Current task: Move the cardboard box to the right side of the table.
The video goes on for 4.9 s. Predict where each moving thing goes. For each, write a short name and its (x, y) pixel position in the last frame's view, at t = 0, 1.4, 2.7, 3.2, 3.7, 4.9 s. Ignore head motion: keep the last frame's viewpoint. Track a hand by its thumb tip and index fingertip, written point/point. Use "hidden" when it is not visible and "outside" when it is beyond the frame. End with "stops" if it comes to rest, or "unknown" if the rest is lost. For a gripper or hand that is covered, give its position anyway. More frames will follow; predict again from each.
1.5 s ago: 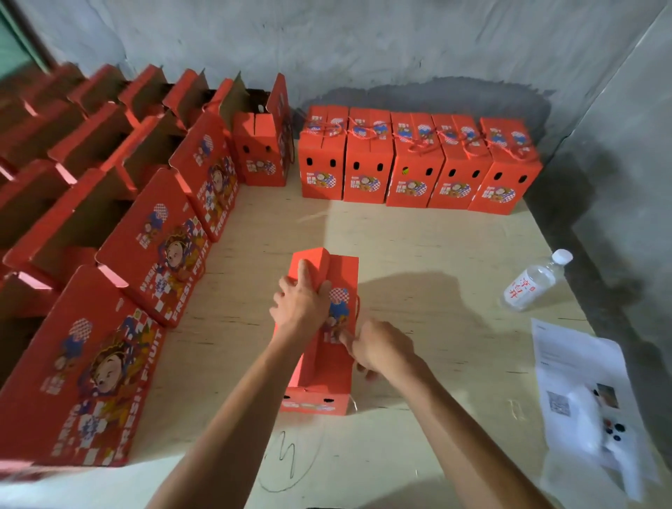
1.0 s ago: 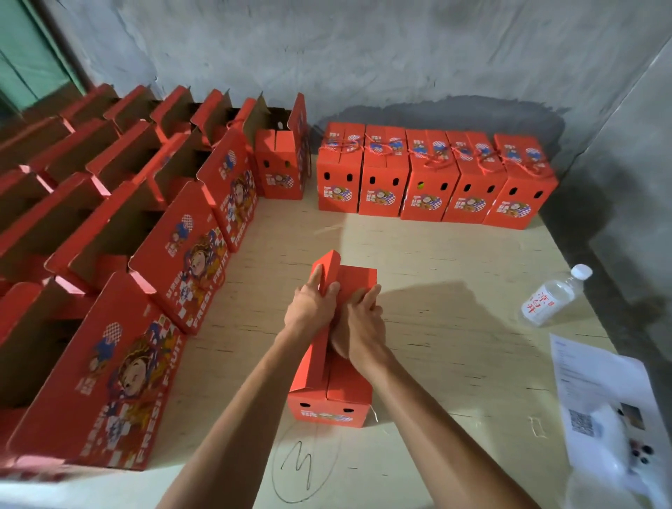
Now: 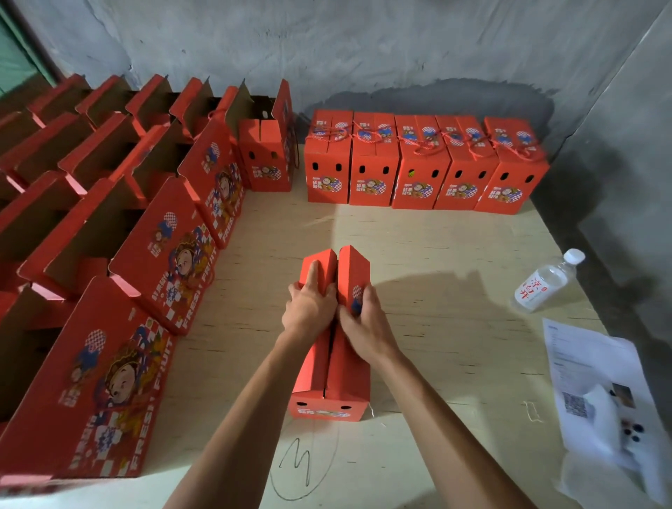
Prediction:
left hand: (331, 284)/(314, 261) (335, 332)/(322, 289) (320, 343)/(322, 312) (338, 358)/(327, 320) (335, 348)/(332, 324) (335, 345)/(327, 319)
right hand: (339, 305)/(358, 285) (337, 303)/(353, 267) (339, 314)/(336, 273) (330, 296)/(331, 283) (337, 277)/(343, 257) (343, 274)/(341, 259)

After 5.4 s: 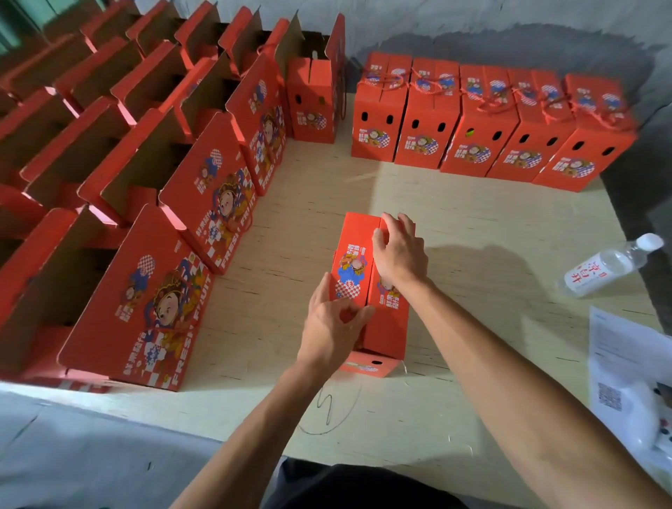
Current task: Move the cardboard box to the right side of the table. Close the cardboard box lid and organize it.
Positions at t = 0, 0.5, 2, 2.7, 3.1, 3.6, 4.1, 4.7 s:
red cardboard fruit box: (370, 294) (371, 294) (390, 300) (465, 222) (445, 194) (344, 155) (348, 141) (370, 164)
red cardboard fruit box: (314, 89) (314, 89) (314, 89) (314, 89) (314, 89) (314, 89) (313, 96) (316, 137)
left hand: (374, 305)/(363, 321) (370, 302)/(342, 274) (406, 169)/(414, 179) (462, 168)/(461, 179) (428, 135)/(445, 149) (323, 95)/(326, 93) (334, 86)/(319, 63) (338, 103)/(314, 102)
right hand: (380, 228)/(386, 216) (388, 229)/(386, 217) (402, 184)/(383, 200) (481, 124)/(484, 130) (450, 83)/(448, 95) (356, 70)/(350, 88) (345, 57)/(335, 68) (366, 64)/(360, 85)

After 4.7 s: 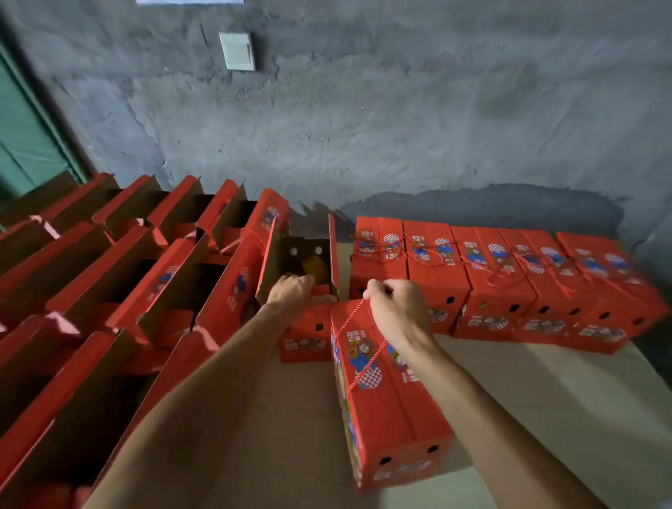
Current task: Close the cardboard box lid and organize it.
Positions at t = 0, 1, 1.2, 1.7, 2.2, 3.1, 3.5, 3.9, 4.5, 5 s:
red cardboard fruit box: (388, 394) (435, 416) (384, 314) (317, 241) (328, 264) (323, 272) stops
red cardboard fruit box: (304, 297) (316, 403) (316, 403) (316, 403) (314, 419) outside outside outside outside outside
left hand: (335, 298)/(307, 295) (375, 411)/(356, 372) (326, 293)/(335, 275) (285, 224)/(292, 220) (305, 247)/(306, 248) (266, 490)/(227, 430) outside/(361, 447) outside outside outside
right hand: (375, 282)/(369, 306) (409, 182)/(398, 217) (362, 87)/(352, 131) (308, 147)/(301, 163) (322, 198)/(319, 208) (351, 485)/(373, 428) outside outside outside outside

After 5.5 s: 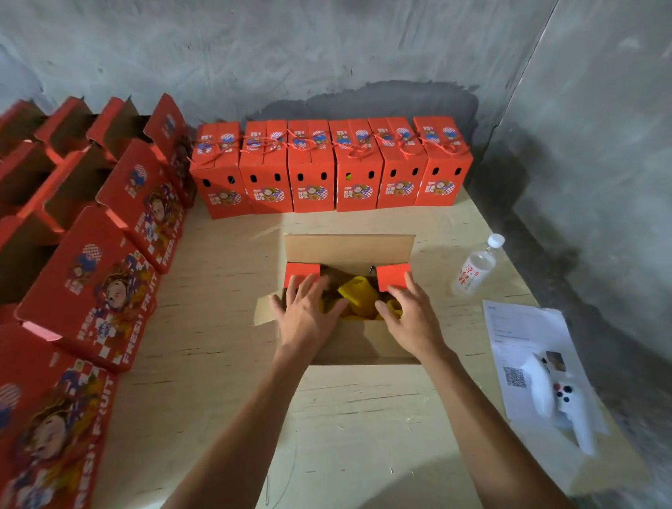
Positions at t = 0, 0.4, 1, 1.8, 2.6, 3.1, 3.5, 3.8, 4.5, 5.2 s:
red cardboard fruit box: (348, 304) (350, 300) (352, 312) (358, 307) (350, 312) (349, 309) (343, 312) (343, 312) (317, 326) (318, 337)
left hand: (343, 299)/(325, 277) (307, 276)/(277, 245) (321, 296)/(308, 285) (310, 289)/(288, 260) (297, 274)/(313, 290) (345, 335)/(322, 290) (348, 334)/(324, 286) (348, 332)/(326, 283) (282, 302)/(283, 302) (316, 244)/(320, 239)
right hand: (385, 302)/(392, 283) (395, 268)/(418, 245) (394, 298)/(410, 303) (432, 248)/(410, 277) (386, 322)/(394, 313) (379, 285)/(385, 290) (369, 278)/(373, 273) (363, 277)/(367, 267) (361, 295)/(359, 299) (324, 226)/(312, 241)

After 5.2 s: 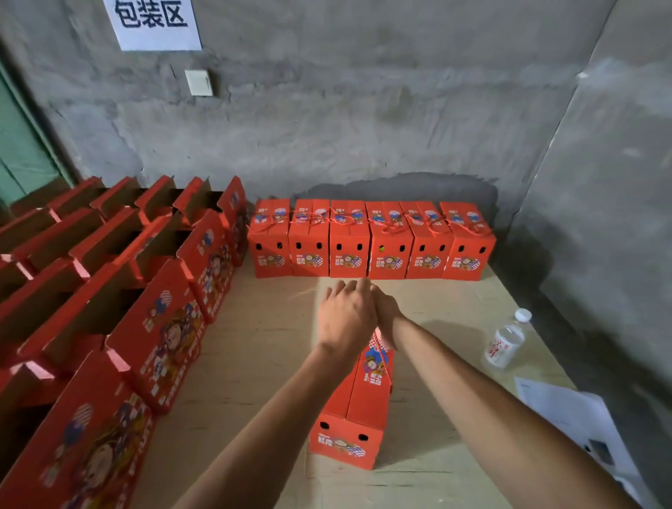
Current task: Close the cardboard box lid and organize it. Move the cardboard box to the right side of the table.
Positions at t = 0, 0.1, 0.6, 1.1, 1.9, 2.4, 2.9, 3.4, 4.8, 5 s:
red cardboard fruit box: (355, 390) (360, 388) (418, 301) (484, 281) (491, 288) stops
red cardboard fruit box: (58, 441) (58, 441) hidden hidden hidden hidden hidden outside (386, 394) (407, 379)
clear plastic water bottle: (506, 340) (506, 340) (506, 340) (506, 340) (513, 332) (578, 381) (569, 391) stops
left hand: (362, 302)/(365, 298) (363, 310)/(363, 298) (399, 297)/(398, 271) (466, 284)/(462, 280) (523, 340)/(509, 318) (579, 371)/(561, 359) (490, 337)/(496, 336) (112, 376)/(106, 352) (354, 332)/(360, 341) (384, 322)/(401, 325)
right hand: (367, 287)/(355, 300) (369, 278)/(363, 296) (437, 211)/(429, 230) (493, 194)/(486, 223) (517, 318)/(530, 313) (577, 359)/(607, 361) (492, 326)/(495, 317) (120, 374)/(141, 359) (432, 393)/(428, 393) (452, 393)/(446, 417)

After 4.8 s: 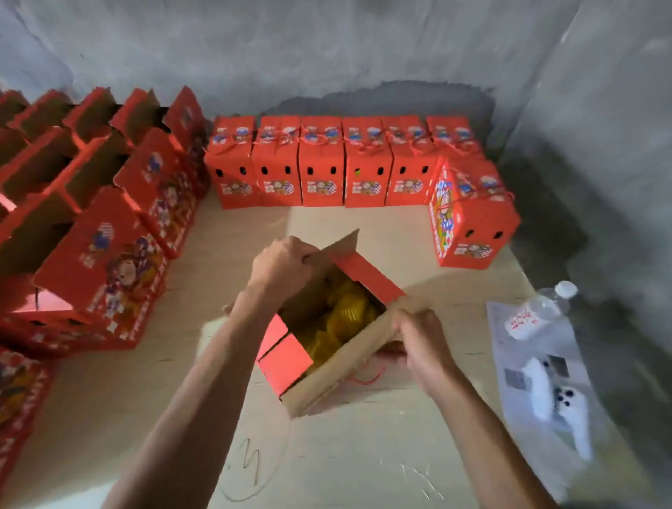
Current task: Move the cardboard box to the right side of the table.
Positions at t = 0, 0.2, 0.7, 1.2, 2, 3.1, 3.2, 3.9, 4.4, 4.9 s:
red cardboard fruit box: (328, 327) (351, 310) (349, 300) (351, 300) (356, 307) (346, 315) (347, 315) (346, 307) stops
left hand: (312, 261)/(319, 271) (348, 250)/(367, 252) (358, 331)/(360, 317) (298, 262)/(280, 246) (322, 289)/(304, 266) (324, 336)/(314, 296) (323, 341)/(315, 301) (329, 305)/(316, 278) (312, 300)/(314, 297) (316, 306)/(299, 277)
right hand: (393, 321)/(390, 321) (415, 321)/(408, 343) (361, 304)/(357, 297) (408, 265)/(421, 248) (419, 291)/(455, 274) (366, 343)/(389, 299) (366, 365)/(388, 304) (376, 289)/(377, 278) (363, 321)/(388, 340) (394, 298)/(409, 273)

